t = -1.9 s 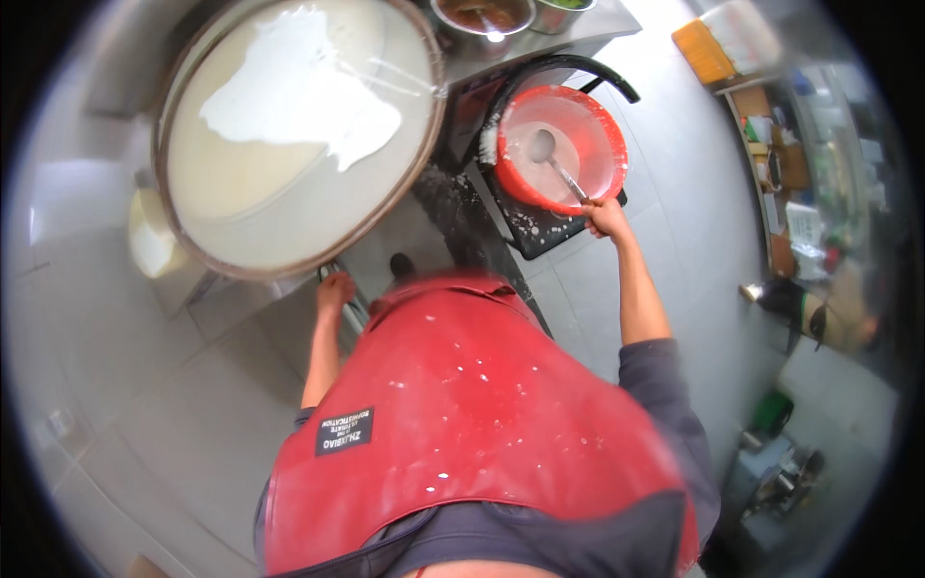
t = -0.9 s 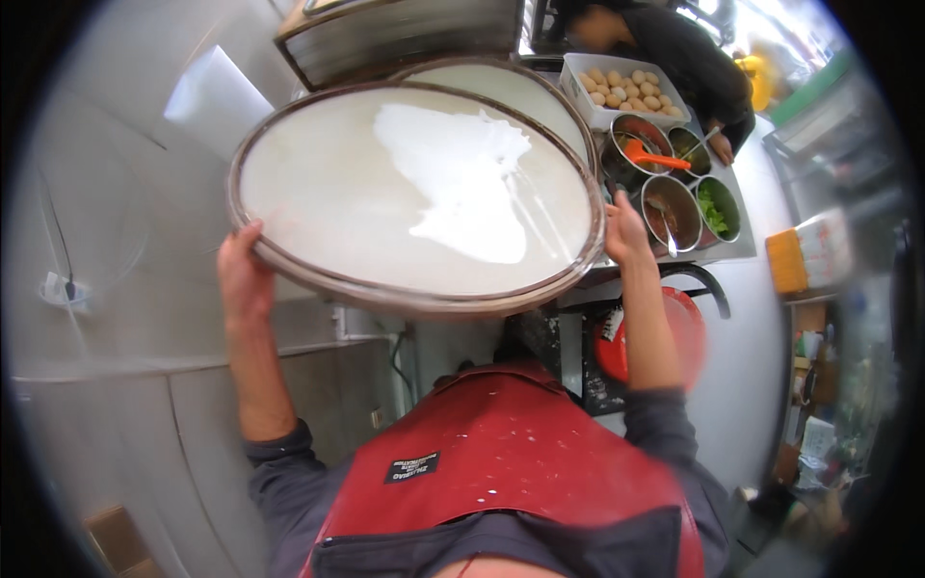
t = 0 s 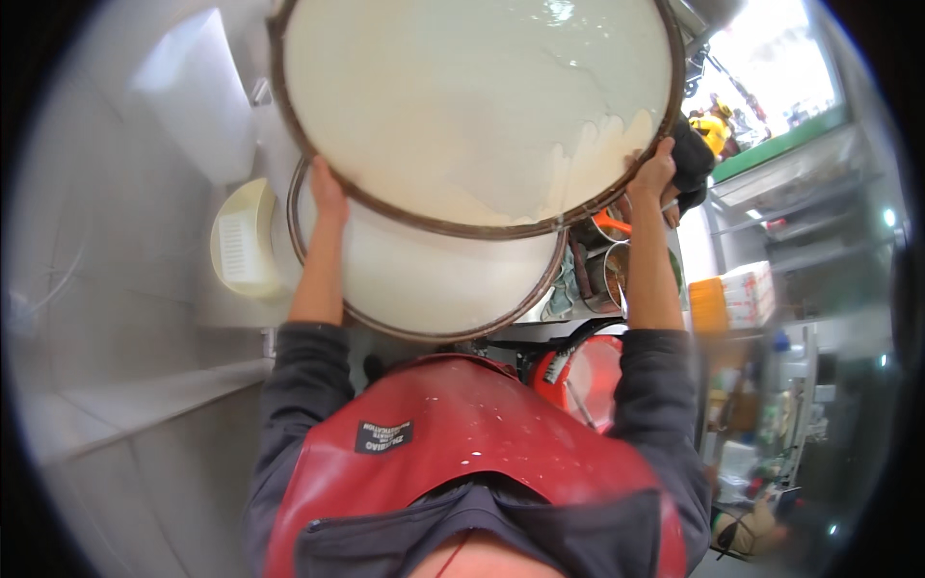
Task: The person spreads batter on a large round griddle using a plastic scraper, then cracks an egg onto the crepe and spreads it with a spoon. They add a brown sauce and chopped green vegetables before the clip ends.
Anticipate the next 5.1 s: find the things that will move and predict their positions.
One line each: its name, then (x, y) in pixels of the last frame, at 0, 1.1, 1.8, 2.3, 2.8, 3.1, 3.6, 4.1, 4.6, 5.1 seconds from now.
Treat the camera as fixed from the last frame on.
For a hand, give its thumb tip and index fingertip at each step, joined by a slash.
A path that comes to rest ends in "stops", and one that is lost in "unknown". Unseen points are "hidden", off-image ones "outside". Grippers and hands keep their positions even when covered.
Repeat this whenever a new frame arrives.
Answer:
large round tray with brown rim: (477, 87) (536, 213) (555, 212) (337, 147) (368, 55) (413, 122) (449, 80) (412, 133) (434, 158) (435, 205)
left hand: (316, 159)/(332, 150) (344, 256)/(364, 248) (345, 253)/(359, 239) outside (263, 82)/(187, 37) outside outside (298, 279)/(279, 261) (312, 262)/(310, 253) (297, 285)/(301, 296)
right hand: (671, 139)/(651, 141) (741, 142)/(727, 131) (759, 178)/(747, 170) (501, 247)/(478, 247) (546, 155)/(524, 146) (594, 166)/(582, 159) (619, 165)/(612, 161) (607, 176)/(591, 166) (602, 200)/(588, 198) (603, 200)/(601, 208)

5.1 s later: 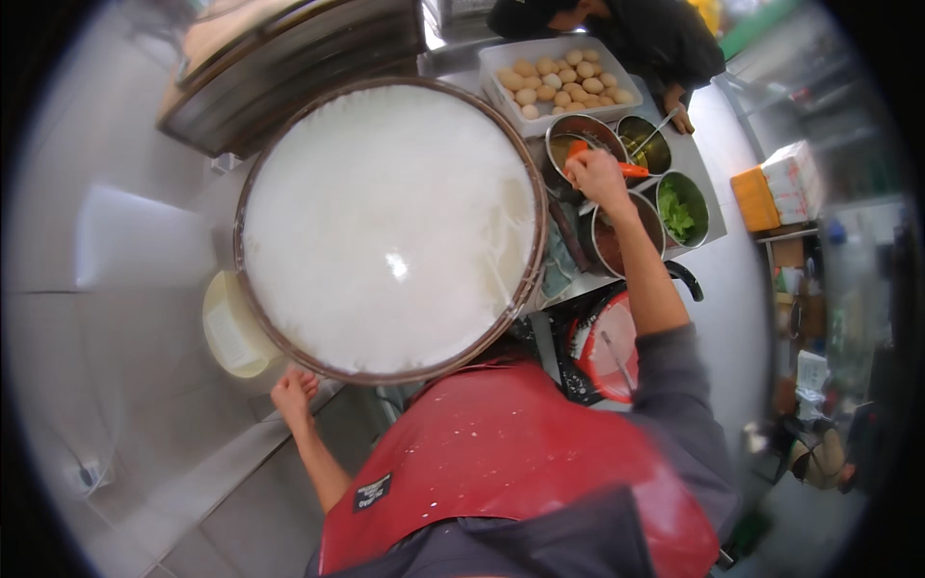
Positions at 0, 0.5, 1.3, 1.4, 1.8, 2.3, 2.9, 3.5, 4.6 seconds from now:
egg: hidden hidden (617, 202) (607, 264) (543, 279) (559, 283) (559, 276) (381, 265) hidden
left hand: (291, 369)/(300, 374) (395, 478)/(405, 479) (367, 387)/(373, 389) (365, 381)/(373, 383) (378, 410)/(385, 412) (388, 420)/(394, 422) (388, 422)/(393, 421) (384, 282)/(375, 254) (288, 178)/(280, 150)
right hand: (569, 162)/(571, 171) (531, 64)/(542, 69) (611, 215)/(611, 183) (602, 273)/(604, 245) (539, 287)/(545, 273) (555, 290)/(567, 270) (567, 273)/(553, 266) (379, 263)/(390, 252) (305, 155)/(274, 147)

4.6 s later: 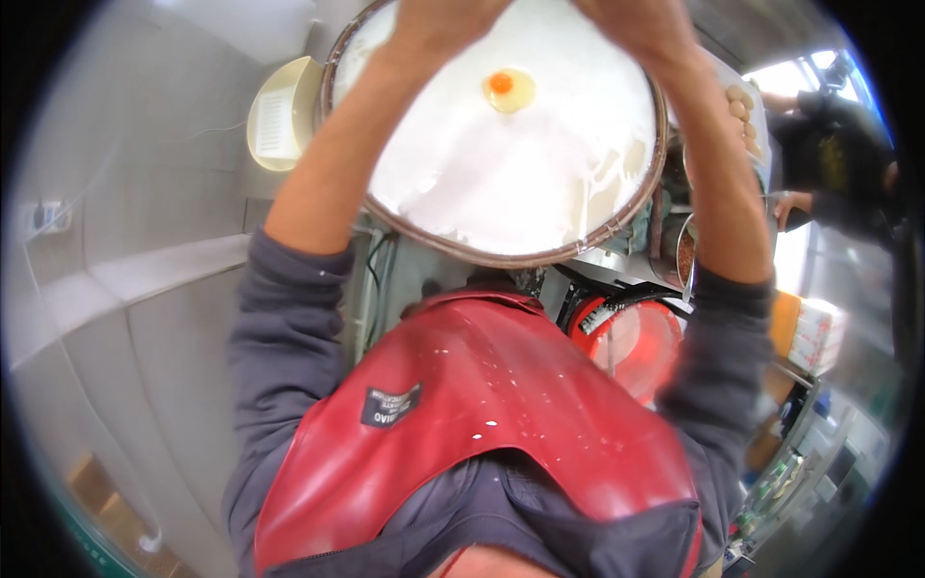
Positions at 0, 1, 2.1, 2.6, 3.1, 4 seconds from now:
metal spoon: hidden hidden hidden (685, 263) (691, 290) (689, 287)
left hand: outside (386, 397)/(383, 392) (669, 250)/(659, 253) (670, 250)/(662, 254) (668, 248)/(660, 252) (664, 244)/(657, 249)
right hand: outside (446, 304)/(436, 292) (700, 286)/(699, 285) (678, 284)/(676, 275) (689, 316)/(685, 306) (686, 315)/(681, 306)

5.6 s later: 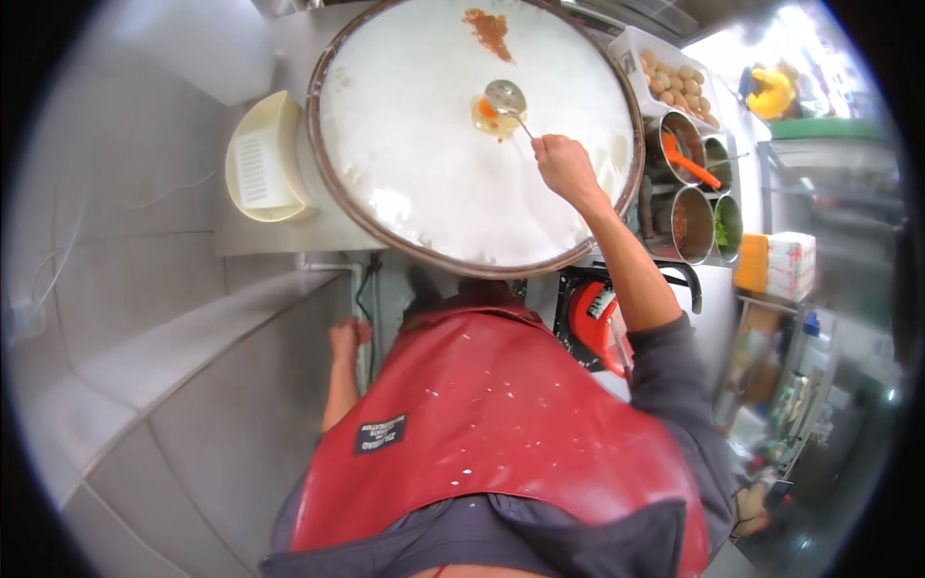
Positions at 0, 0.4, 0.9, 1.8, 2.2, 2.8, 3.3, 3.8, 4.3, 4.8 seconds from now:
metal spoon: (517, 116) (492, 83) (508, 95) (518, 54) (544, 79) (544, 153) (473, 65) (571, 202) (573, 146) (693, 232)
left hand: (352, 320)/(358, 319) (351, 328)/(357, 328) (362, 327)/(372, 332) (361, 333)/(369, 336) (362, 333)/(369, 334) (372, 338)/(377, 338) (372, 350)/(377, 352) (369, 315)/(376, 318) (381, 288)/(386, 295) (374, 321)/(376, 325)
right hand: (536, 155)/(538, 162) (514, 113)/(524, 123) (535, 126)/(543, 140) (539, 73)/(549, 81) (565, 101)/(575, 107) (574, 155)/(585, 160) (502, 69)/(510, 72) (602, 223)/(609, 225) (590, 177)/(583, 173) (692, 247)/(687, 246)

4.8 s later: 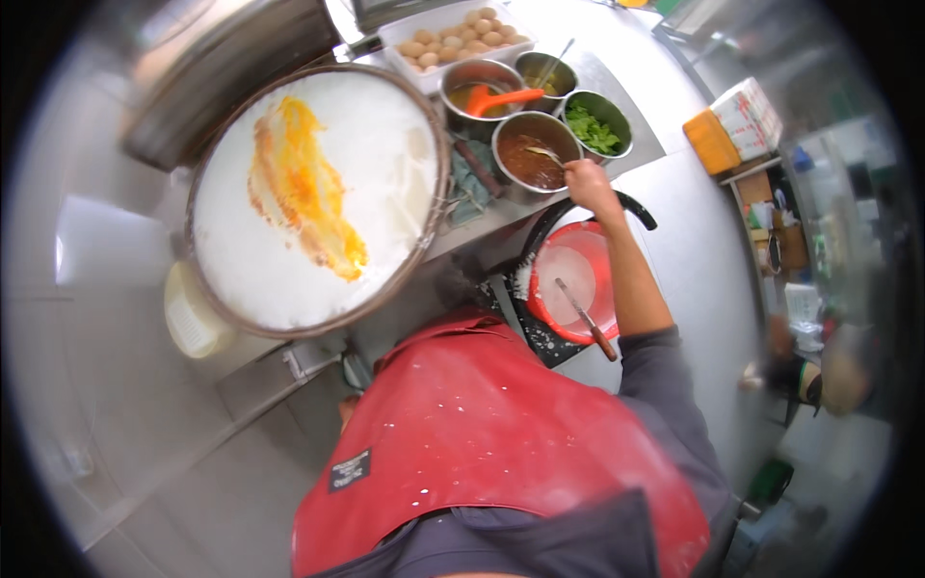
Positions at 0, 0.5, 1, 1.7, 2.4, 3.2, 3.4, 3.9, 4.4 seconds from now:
steel bowl of chopped greens: (596, 126) (611, 122) (364, 212) (242, 311) (241, 248) (207, 274) (212, 271) (237, 271) (227, 276)
handful of chopped greens: hidden hidden hidden hidden (236, 212) (290, 188) stops
left hand: (357, 394)/(361, 397) (358, 396)/(362, 393) (312, 263)/(301, 227) (241, 353)/(224, 328) (234, 292)/(225, 282) (211, 317)/(214, 301) (217, 309)/(212, 296) (234, 310)/(219, 296) (229, 312)/(220, 303)
right hand: (562, 170)/(560, 173) (633, 142)/(631, 153) (422, 163)/(428, 164) (266, 334)/(234, 304) (236, 203)/(234, 195) (299, 177)/(293, 169) (319, 205)/(314, 194) (269, 274)/(256, 261) (293, 197)/(289, 195)

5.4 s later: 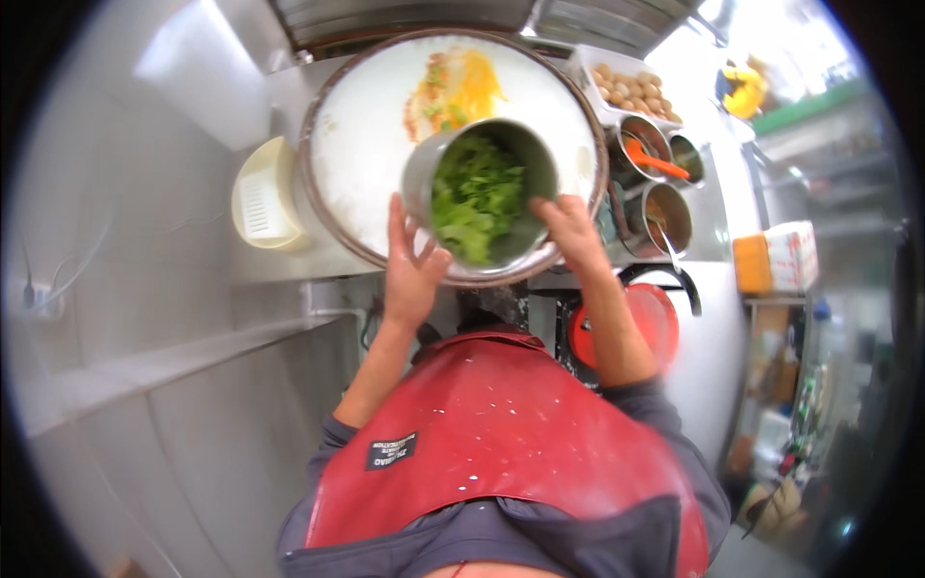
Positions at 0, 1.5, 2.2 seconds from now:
steel bowl of chopped greens: (484, 197) (706, 220) (706, 220)
left hand: (439, 248)/(392, 199) (382, 255)/(357, 254) (399, 427)/(401, 425)
right hand: (538, 200)/(533, 211) (575, 239)/(573, 259) (571, 231)/(571, 248)

